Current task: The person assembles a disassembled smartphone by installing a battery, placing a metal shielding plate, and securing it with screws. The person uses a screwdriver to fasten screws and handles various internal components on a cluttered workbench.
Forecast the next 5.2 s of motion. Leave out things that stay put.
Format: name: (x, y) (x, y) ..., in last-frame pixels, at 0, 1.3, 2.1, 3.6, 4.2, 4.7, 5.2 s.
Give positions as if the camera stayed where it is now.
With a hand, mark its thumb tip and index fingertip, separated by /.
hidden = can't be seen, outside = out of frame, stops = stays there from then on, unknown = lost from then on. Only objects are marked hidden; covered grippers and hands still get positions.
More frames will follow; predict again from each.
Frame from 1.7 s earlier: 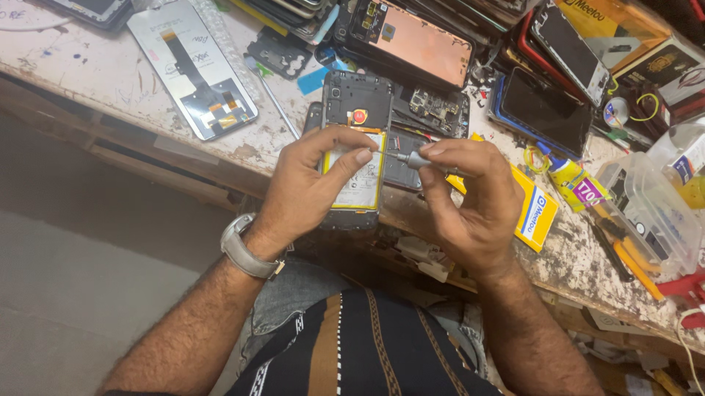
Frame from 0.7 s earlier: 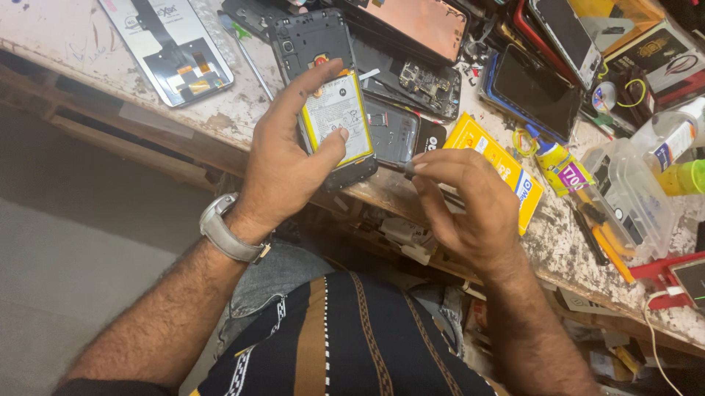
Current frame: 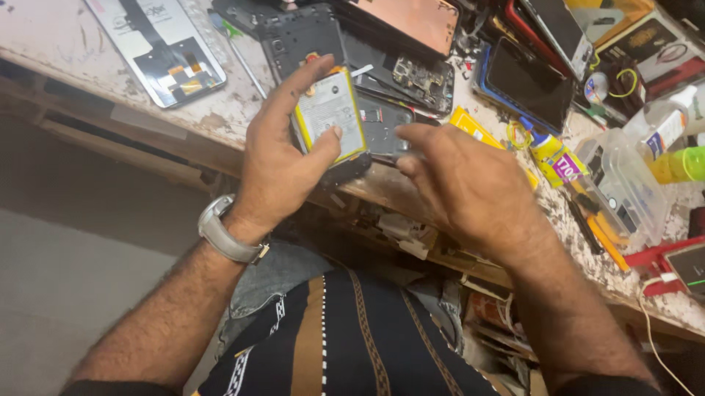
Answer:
opened smartphone with yellow-edged battery: (319, 97) (322, 100) (319, 99) (312, 91) (309, 92) stops
small grey precision screwdriver: (403, 152) (409, 160) (417, 136) (381, 185) (371, 183) (343, 178) (357, 176)
left hand: (333, 133)/(323, 61) (333, 136)/(324, 65) (337, 134)/(332, 70) (329, 134)/(311, 58) (327, 133)/(312, 58) (325, 133)/(311, 54) (324, 134)/(307, 58)
right hand: (415, 172)/(410, 148) (404, 164)/(404, 137) (422, 135)/(438, 125) (394, 196)/(407, 185) (385, 192)/(390, 181) (368, 196)/(357, 168) (369, 196)/(384, 177)

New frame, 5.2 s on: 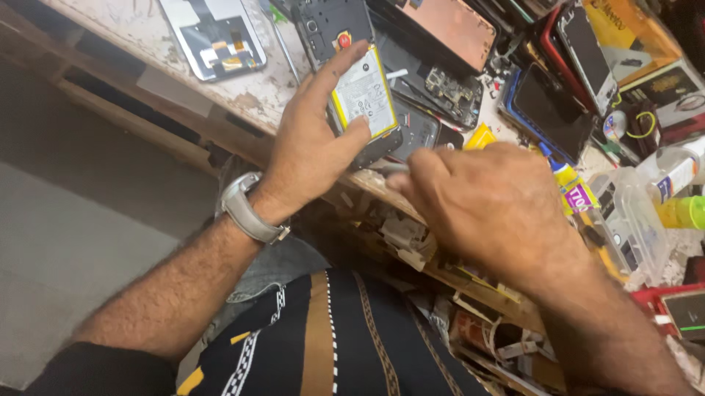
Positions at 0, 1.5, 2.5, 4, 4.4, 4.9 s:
opened smartphone with yellow-edged battery: (351, 77) (352, 78) (345, 80) (373, 105) (373, 107) (370, 111)
small grey precision screwdriver: (394, 169) (382, 167) (496, 153) (437, 139) stops
left hand: (360, 125)/(357, 46) (357, 123)/(358, 45) (345, 124)/(347, 66) (387, 125)/(394, 116) (388, 124)/(395, 118) (385, 128)/(393, 110)
right hand: (404, 192)/(422, 174) (392, 189)/(408, 167) (503, 158)/(518, 149) (440, 158)/(456, 151) stops

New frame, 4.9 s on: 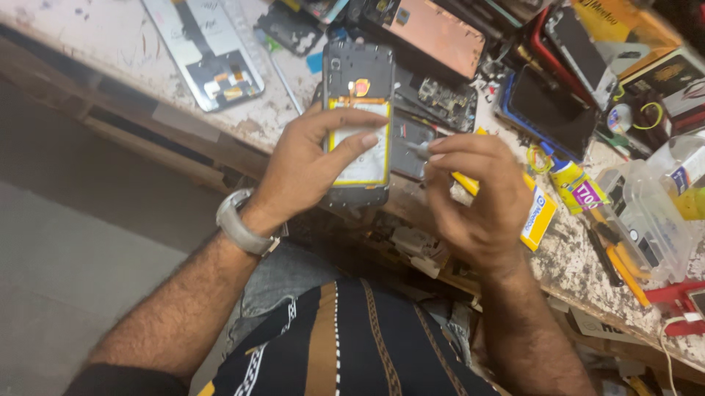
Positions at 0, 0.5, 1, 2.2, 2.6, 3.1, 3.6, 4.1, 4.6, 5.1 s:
opened smartphone with yellow-edged battery: (358, 125) (355, 109) (351, 106) (350, 104) (352, 104) (348, 104) (347, 109) (348, 107) (359, 134) (368, 135)
small grey precision screwdriver: (424, 151) (395, 186) (374, 185) (368, 179) (366, 174) (344, 176) (342, 200) hidden hidden hidden
left hand: (373, 141)/(381, 123) (351, 142)/(368, 95) (353, 140)/(367, 91) (350, 140)/(364, 84) (353, 138)/(364, 84) (351, 134)/(364, 76) (350, 131)/(359, 78) (349, 135)/(353, 90) (350, 130)/(348, 117) (350, 120)/(346, 118)
right hand: (431, 167)/(443, 161) (407, 202)/(412, 196) (388, 202)/(385, 192) (375, 188)/(376, 170) (388, 193)/(375, 168) (362, 197)/(354, 164) (387, 216)/(351, 188) (460, 223)/(452, 223) (488, 218)/(482, 218) (483, 205)/(484, 209)

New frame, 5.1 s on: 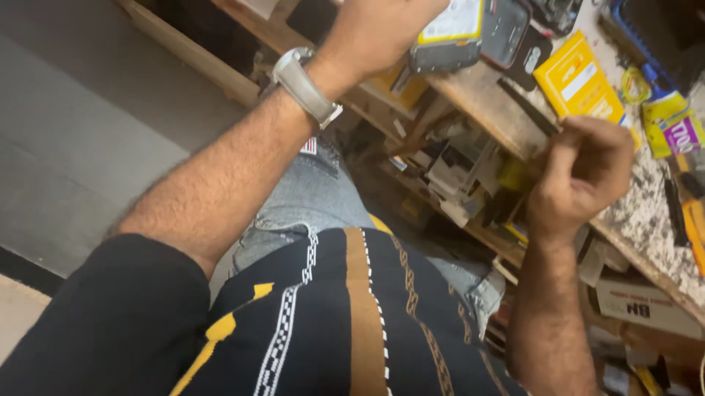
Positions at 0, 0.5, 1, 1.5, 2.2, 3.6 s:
opened smartphone with yellow-edged battery: (449, 24) (442, 19) (549, 152) (583, 150) (572, 169) (525, 158)
left hand: outside/(427, 0) (429, 42)/outside (396, 181)/(407, 151) (382, 168)/(380, 157) (395, 160)/(392, 155) (528, 173)/(543, 141)
right hand: (569, 128)/(572, 131) (531, 150)/(547, 133) (549, 173)/(560, 147) (579, 174)/(597, 150) (565, 185)/(580, 167) (535, 181)/(533, 155)

